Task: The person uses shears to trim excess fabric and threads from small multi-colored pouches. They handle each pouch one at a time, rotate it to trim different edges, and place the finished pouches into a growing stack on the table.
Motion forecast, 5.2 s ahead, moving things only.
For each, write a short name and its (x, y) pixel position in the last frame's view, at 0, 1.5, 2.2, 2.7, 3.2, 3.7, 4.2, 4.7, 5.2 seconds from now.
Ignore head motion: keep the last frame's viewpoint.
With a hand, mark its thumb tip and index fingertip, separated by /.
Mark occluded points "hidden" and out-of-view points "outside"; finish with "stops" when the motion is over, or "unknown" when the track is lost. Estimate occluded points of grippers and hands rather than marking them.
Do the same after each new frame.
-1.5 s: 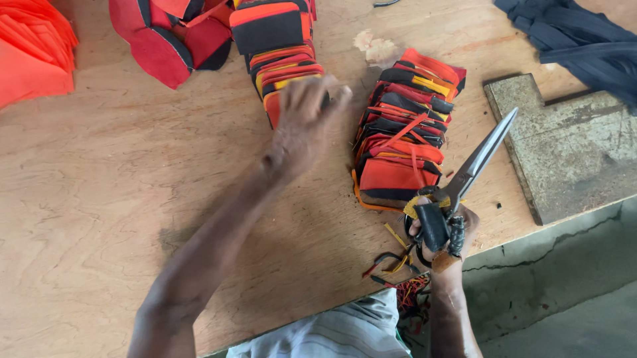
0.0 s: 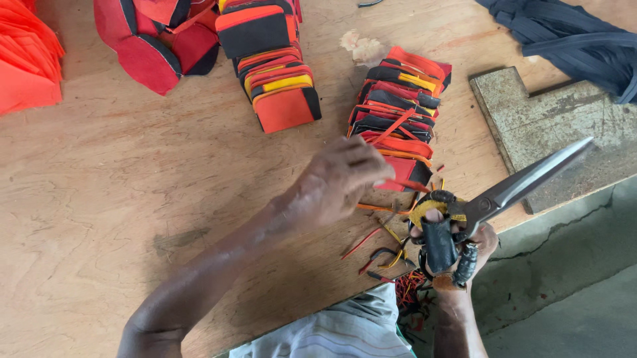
large metal shears with wrapped handles: (480, 211) (386, 174) (386, 173) (386, 173) (383, 177) (384, 179) (381, 179) (391, 170) (395, 167)
red and black fabric pouch: (403, 174) (354, 101) (356, 102) (356, 101) (354, 103) (355, 105) (355, 107) (360, 114) (366, 116)
left hand: (368, 185)/(387, 176) (380, 125)/(371, 108) (380, 127)/(371, 109) (377, 126)/(365, 103) (376, 130)/(366, 110) (376, 127)/(367, 109) (377, 127)/(367, 114) (383, 134)/(378, 121) (387, 138)/(383, 128)
right hand: (432, 211)/(440, 206) (363, 196)/(384, 177) (360, 197)/(382, 183) (365, 197)/(386, 185) (361, 209)/(391, 187) (353, 193)/(354, 180) (357, 193)/(365, 189) (362, 183)/(371, 186) (369, 179)/(372, 187)

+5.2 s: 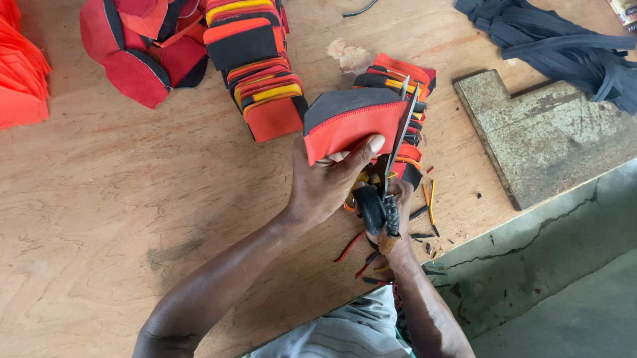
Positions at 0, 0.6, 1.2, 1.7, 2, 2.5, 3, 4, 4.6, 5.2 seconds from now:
large metal shears with wrapped handles: (386, 171) (395, 164) (396, 166) (391, 176) (381, 187) (383, 179) (384, 182) (389, 174) (390, 176) (384, 177)
red and black fabric pouch: (354, 122) (361, 130) (359, 122) (352, 121) (345, 108) (350, 109) (352, 106) (354, 110) (354, 98) (359, 101)
left hand: (376, 142)/(372, 133) (375, 145)/(376, 134) (371, 138)/(371, 130) (363, 134)/(358, 106) (360, 126)/(363, 112) (374, 132)/(367, 117) (374, 131)/(363, 110) (382, 131)/(377, 120) (374, 125)/(365, 91) (374, 128)/(363, 92)
right hand: (361, 184)/(364, 191) (364, 175)/(362, 167) (366, 180)/(371, 183) (365, 190)/(370, 196) (358, 200)/(371, 203) (352, 194)/(354, 185) (357, 194)/(360, 201) (361, 189)/(368, 180) (367, 193)/(380, 196) (365, 200)/(390, 191)

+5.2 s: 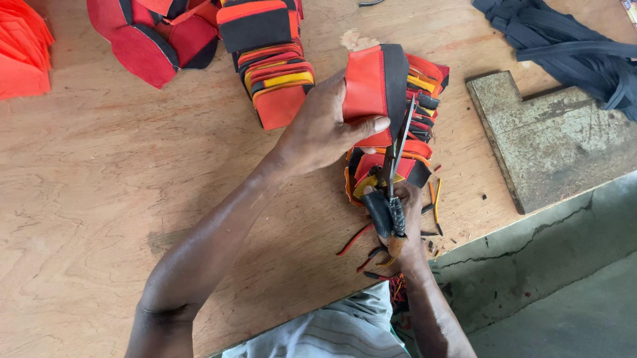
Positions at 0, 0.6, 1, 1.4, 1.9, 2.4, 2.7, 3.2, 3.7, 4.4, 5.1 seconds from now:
large metal shears with wrapped handles: (390, 174) (391, 179) (386, 179) (392, 180) (395, 177) (400, 173) (411, 162) (413, 161) (409, 165) (412, 180) (412, 180)
red and black fabric pouch: (375, 93) (377, 97) (378, 93) (394, 108) (395, 114) (401, 122) (407, 129) (406, 135) (400, 137) (392, 147) (393, 150)
left hand: (388, 123)/(379, 85) (389, 124)/(387, 74) (394, 116)/(363, 43) (400, 137)/(412, 84) (403, 145)/(414, 91) (409, 150)/(420, 99) (414, 159)/(429, 107) (413, 166)/(433, 115) (400, 169)/(428, 118) (394, 167)/(420, 136) (391, 171)/(423, 142)
right hand: (370, 196)/(395, 188) (371, 217)/(399, 193) (381, 195)/(370, 198) (371, 199)/(395, 195) (372, 200)/(398, 189) (374, 188)/(389, 186) (383, 181)/(396, 178) (387, 185)/(410, 172) (389, 188)/(415, 171) (377, 198)/(378, 181) (381, 199)/(387, 182)

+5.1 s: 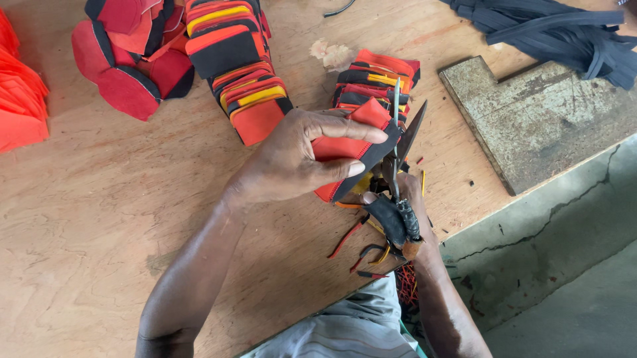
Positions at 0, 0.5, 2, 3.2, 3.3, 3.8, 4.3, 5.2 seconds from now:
large metal shears with wrapped handles: (392, 175) (390, 175) (387, 176) (378, 185) (378, 185) (375, 189) (382, 193) (378, 186)
red and black fabric pouch: (356, 148) (354, 148) (342, 136) (334, 142) (335, 143) (335, 148) (348, 162) (366, 123)
left hand: (358, 169)/(382, 137) (355, 172)/(382, 137) (334, 162)/(376, 130) (328, 168)/(360, 134) (328, 169)/(360, 134) (331, 172)/(365, 138) (340, 185)/(374, 153) (356, 110)/(351, 90)
right hand: (363, 198)/(370, 180) (360, 195)/(365, 170) (368, 196)/(393, 185) (358, 206)/(378, 204) (360, 207)/(383, 200) (358, 211)/(376, 217) (362, 212)/(385, 206) (358, 211)/(367, 205)

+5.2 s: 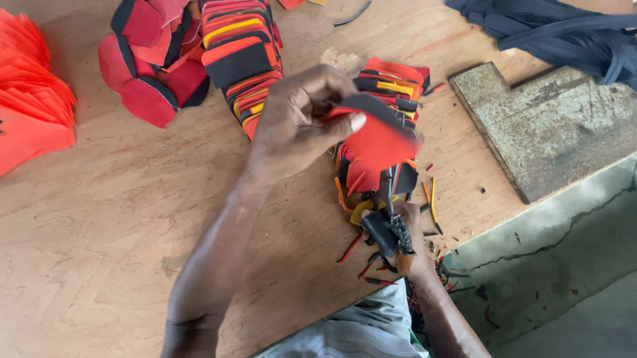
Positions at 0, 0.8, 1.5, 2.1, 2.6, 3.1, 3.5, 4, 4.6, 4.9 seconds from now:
large metal shears with wrapped handles: (388, 193) (373, 186) (374, 180) (377, 181) (378, 180) (381, 181) (381, 180) (382, 181) (381, 186) (381, 186)
red and black fabric pouch: (374, 131) (347, 81) (334, 74) (341, 78) (344, 79) (348, 81) (347, 81) (347, 85) (349, 90) (350, 92)
left hand: (364, 119)/(359, 99) (353, 112)/(345, 74) (356, 121)/(351, 77) (356, 127)/(357, 76) (363, 126)/(362, 78) (364, 127)/(366, 78) (361, 129)/(365, 78) (365, 126)/(365, 83) (364, 118)/(365, 89) (364, 120)/(365, 90)
right hand: (367, 218)/(376, 211) (353, 208)/(355, 192) (351, 199)/(362, 189) (352, 201)/(362, 203) (353, 199)/(367, 203) (361, 203)/(383, 189) (361, 206)/(389, 192) (364, 209)/(389, 196) (364, 219)/(391, 195) (363, 212)/(392, 197)

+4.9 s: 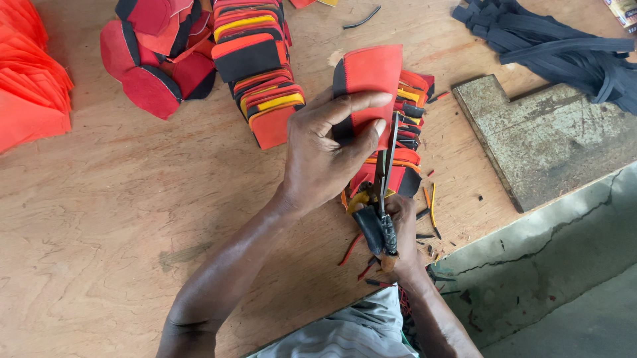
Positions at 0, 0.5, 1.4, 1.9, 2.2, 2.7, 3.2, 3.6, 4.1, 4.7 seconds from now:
large metal shears with wrapped handles: (380, 190) (380, 191) (383, 189) (385, 191) (385, 191) (386, 189) (395, 187) (395, 184) (389, 187) (397, 186)
red and black fabric pouch: (366, 95) (368, 98) (369, 103) (375, 108) (375, 109) (376, 108) (388, 119) (388, 120) (382, 126) (392, 134)
left hand: (378, 125)/(382, 95) (377, 125)/(382, 97) (380, 130)/(384, 99) (384, 134)/(390, 101) (384, 135)/(390, 104) (388, 134)/(392, 103) (395, 148)/(403, 117) (396, 146)/(404, 117) (390, 139)/(396, 101) (397, 147)/(405, 108)
right hand: (362, 215)/(391, 202) (365, 219)/(387, 201) (361, 207)/(386, 200) (364, 209)/(391, 202) (365, 204)/(378, 213) (365, 206)/(390, 200) (372, 196)/(401, 191) (373, 198)/(385, 202) (366, 198)/(385, 208) (373, 203)/(400, 189)

